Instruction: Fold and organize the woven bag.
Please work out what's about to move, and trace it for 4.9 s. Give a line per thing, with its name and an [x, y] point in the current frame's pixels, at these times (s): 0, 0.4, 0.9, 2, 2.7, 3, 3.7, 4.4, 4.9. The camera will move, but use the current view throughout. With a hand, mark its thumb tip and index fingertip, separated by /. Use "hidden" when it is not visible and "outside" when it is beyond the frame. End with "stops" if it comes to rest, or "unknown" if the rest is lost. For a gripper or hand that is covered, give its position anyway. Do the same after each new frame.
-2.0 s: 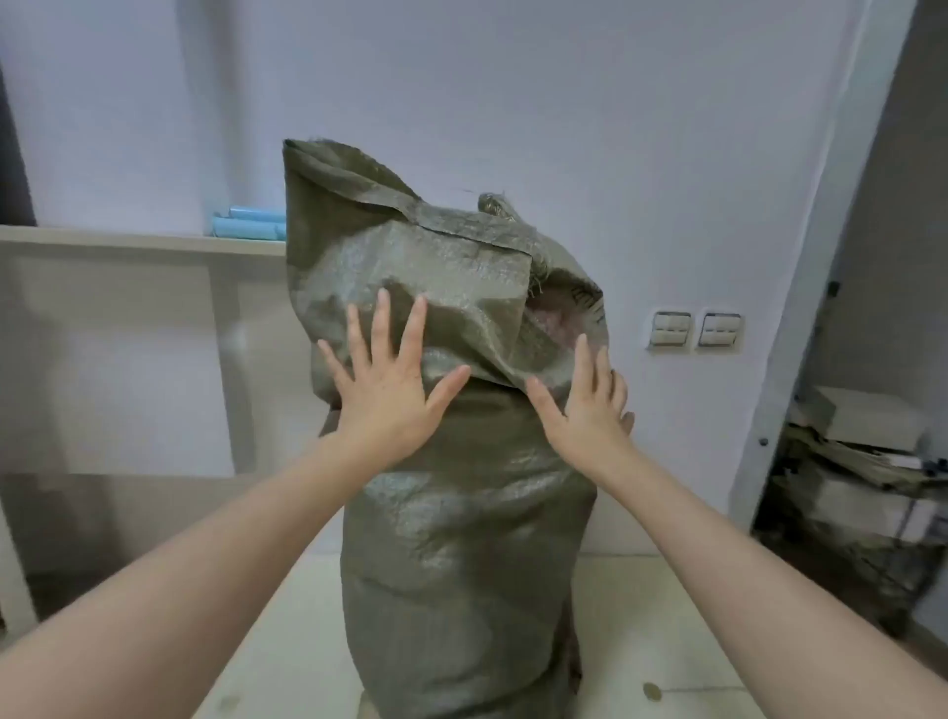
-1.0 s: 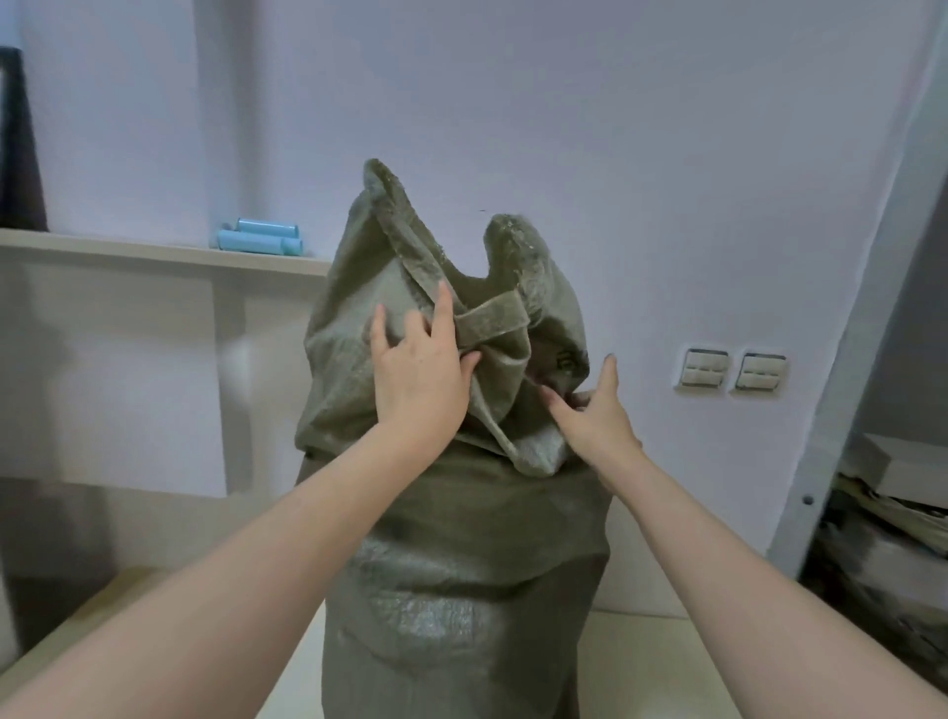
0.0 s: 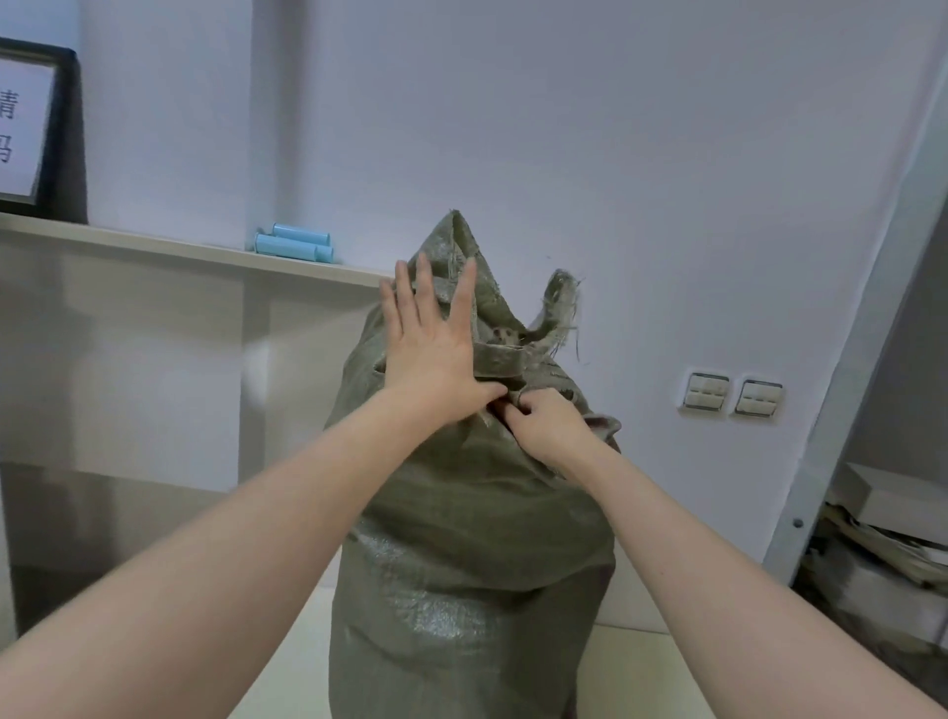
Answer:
green woven sack with pink stripe: [471, 497] [474, 502] [471, 519] [482, 542] [439, 524] [431, 538] [471, 581] [669, 694] [630, 673]
left hand: [508, 380]/[464, 253] [502, 367]/[479, 289] [484, 362]/[450, 292] [497, 409]/[505, 390] [366, 392]/[382, 358] [380, 394]/[389, 375] [394, 390]/[386, 371] [435, 630]/[425, 626] [406, 652]/[383, 620]
right hand: [493, 396]/[510, 432] [535, 353]/[585, 337] [499, 371]/[528, 331] [548, 381]/[532, 394] [546, 423]/[581, 423] [553, 435]/[554, 476] [615, 453]/[614, 477] [597, 518]/[587, 546] [488, 551]/[484, 554]

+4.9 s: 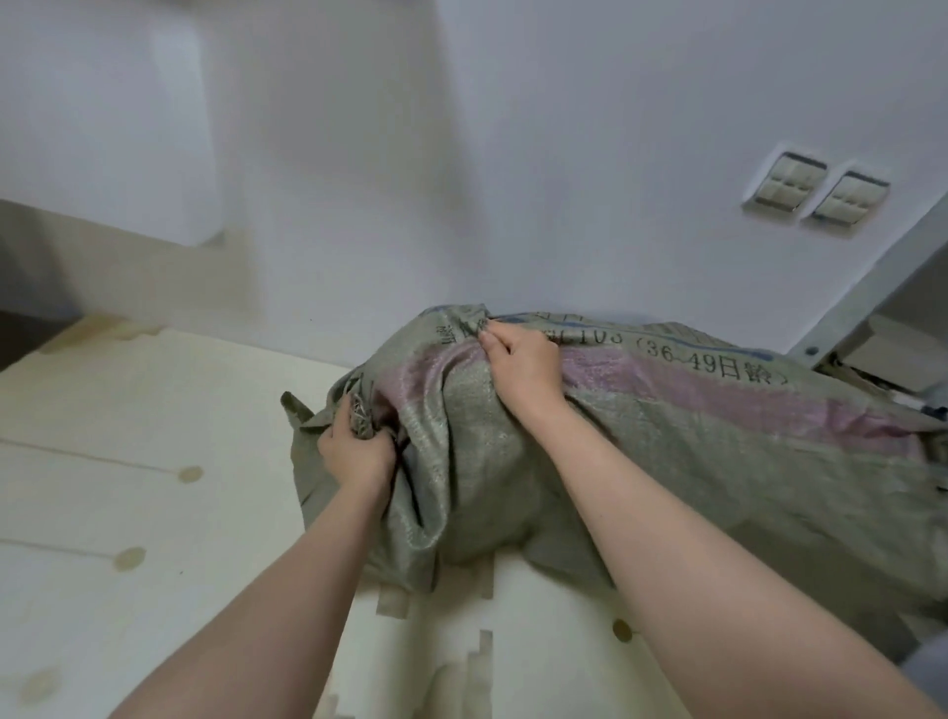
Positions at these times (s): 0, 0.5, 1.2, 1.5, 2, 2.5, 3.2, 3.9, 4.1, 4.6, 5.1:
green woven sack with pink stripe: [622, 460] [630, 470] [572, 490] [556, 461] [497, 392] [627, 381] [574, 349] [611, 369] [606, 361] [548, 352] [493, 349]
left hand: [388, 419]/[363, 389] [504, 343]/[458, 324] [492, 378]/[440, 376] [402, 361]/[389, 363] [247, 341]/[265, 346] [360, 377]/[395, 378] [391, 399]/[406, 416] [704, 244]/[627, 167] [596, 226]/[593, 224] [390, 217]/[394, 220] [293, 241]/[306, 239]
right hand: [487, 330]/[482, 334] [509, 356]/[493, 350] [665, 406]/[652, 409] [609, 333]/[593, 336] [429, 239]/[415, 252] [525, 225]/[510, 236] [441, 272]/[435, 283] [763, 293]/[800, 287] [777, 287]/[781, 303] [733, 251]/[728, 285] [646, 212]/[637, 226]

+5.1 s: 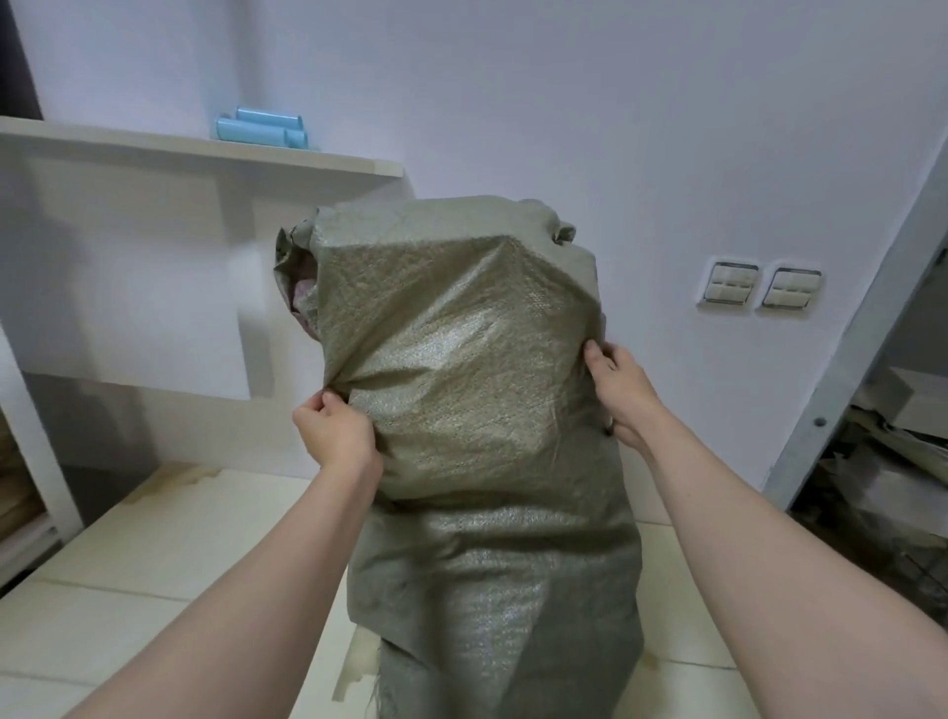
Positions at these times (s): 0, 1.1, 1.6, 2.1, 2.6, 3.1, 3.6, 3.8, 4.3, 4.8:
green woven sack with pink stripe: [481, 460] [495, 437] [498, 426] [483, 438] [512, 399] [496, 432] [516, 363] [519, 379] [494, 426] [483, 444]
left hand: [320, 395]/[330, 391] [328, 318]/[340, 310] [368, 229]/[331, 240] [310, 202]/[312, 207] [371, 71]/[385, 96] [496, 172]/[426, 197] outside [411, 43]/[421, 43] [584, 215]/[527, 136] [596, 210]/[527, 124]
right hand: [586, 336]/[589, 344] [654, 343]/[638, 349] [646, 210]/[641, 269] [644, 232]/[613, 255] [750, 174]/[707, 201] [608, 199]/[600, 241] [752, 11]/[704, 42] [722, 49]/[693, 78] [571, 132]/[618, 146] [628, 211]/[620, 190]

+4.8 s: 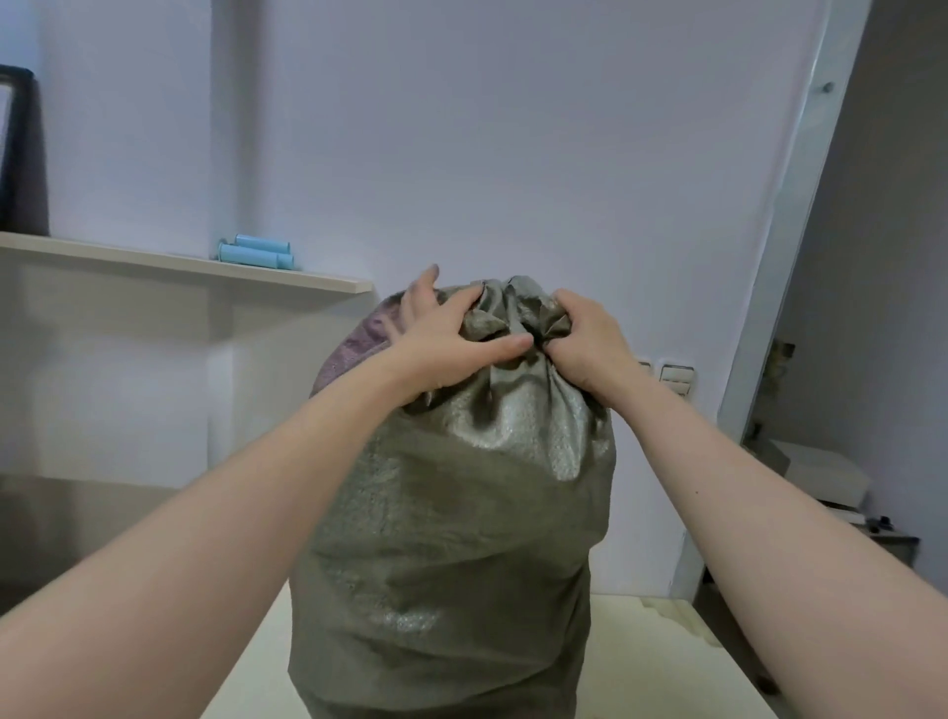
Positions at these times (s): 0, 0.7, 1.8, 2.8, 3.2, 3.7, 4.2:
green woven sack with pink stripe: [456, 504] [451, 521] [466, 485] [466, 453] [468, 468] [452, 495] [449, 498]
left hand: [528, 344]/[482, 284] [506, 366]/[422, 294] [474, 321]/[468, 274] [450, 312]/[474, 279] [464, 330]/[490, 312] [489, 346]/[457, 282] [480, 334]/[394, 298]
right hand: [548, 339]/[542, 326] [496, 349]/[495, 335] [520, 348]/[554, 273] [530, 280]/[545, 294] [501, 346]/[497, 315] [492, 335]/[480, 330] [495, 345]/[488, 310]

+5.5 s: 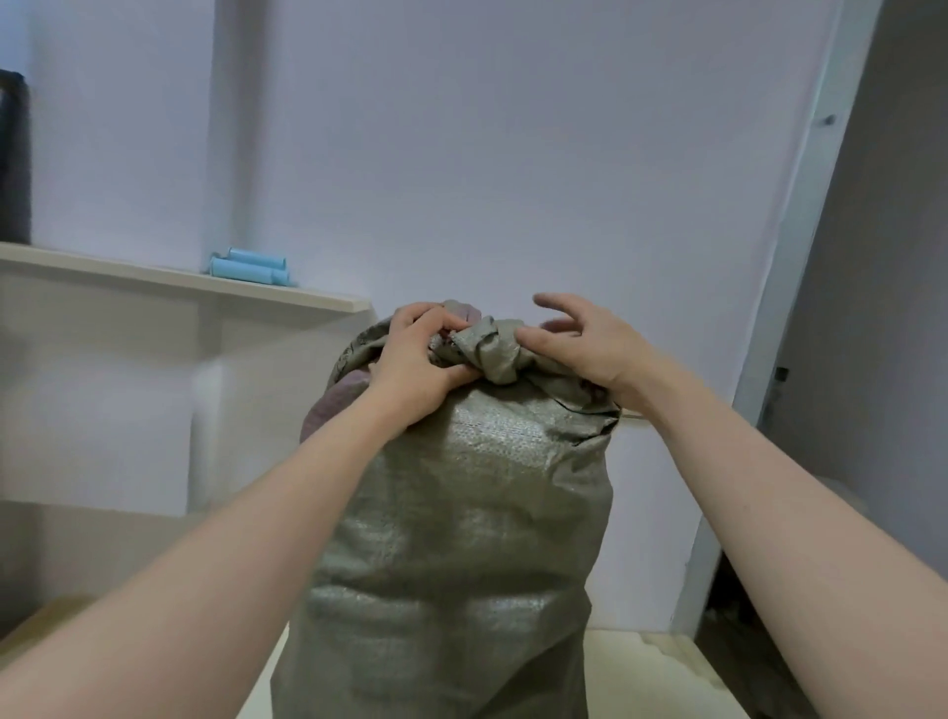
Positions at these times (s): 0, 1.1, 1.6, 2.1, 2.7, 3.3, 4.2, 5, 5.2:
green woven sack with pink stripe: [452, 519] [470, 468] [467, 496] [464, 531] [466, 466] [459, 445] [456, 514] [446, 470] [439, 491]
left hand: [479, 368]/[469, 332] [424, 256]/[446, 260] [503, 320]/[414, 260] [492, 365]/[455, 330] [454, 252]/[436, 237] [445, 241]/[427, 231] [440, 366]/[428, 326] [404, 341]/[426, 319] [426, 315]/[431, 335]
right hand: [509, 329]/[523, 301] [582, 252]/[548, 195] [562, 343]/[525, 303] [552, 381]/[535, 374] [560, 269]/[541, 226] [556, 262]/[531, 217] [565, 341]/[547, 313] [502, 327]/[504, 317] [520, 338]/[502, 347]

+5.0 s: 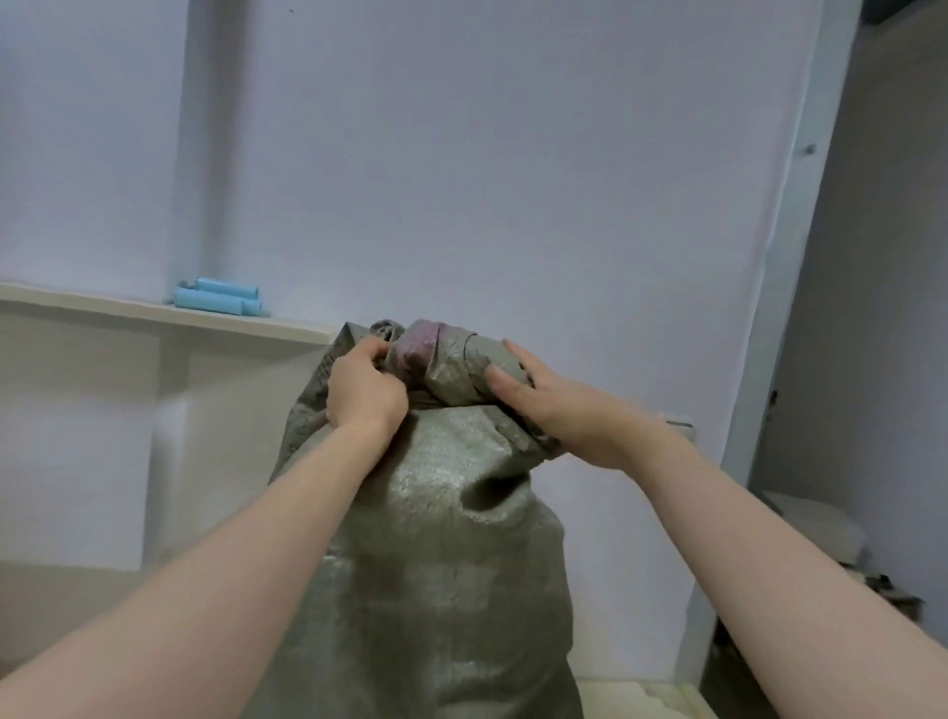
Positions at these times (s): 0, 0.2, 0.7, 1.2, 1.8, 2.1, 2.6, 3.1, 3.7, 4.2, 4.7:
green woven sack with pink stripe: [422, 526] [414, 552] [439, 568] [458, 496] [464, 531] [440, 563] [445, 606] [417, 553] [419, 619] [438, 547] [433, 561]
left hand: [377, 379]/[402, 355] [401, 351]/[406, 373] [444, 412]/[357, 370] [358, 275]/[377, 291] [395, 347]/[399, 356] [459, 372]/[362, 300] [428, 442]/[413, 431] [386, 341]/[401, 343] [378, 474]/[361, 409] [350, 349]/[399, 310] [365, 411]/[392, 378]
right hand: [482, 367]/[486, 352] [504, 376]/[484, 385] [525, 434]/[509, 365] [581, 311]/[545, 245] [576, 385]/[546, 351] [568, 417]/[520, 381] [565, 468]/[552, 437] [578, 409]/[548, 383] [533, 466]/[546, 433] [593, 380]/[574, 355] [520, 402]/[540, 403]

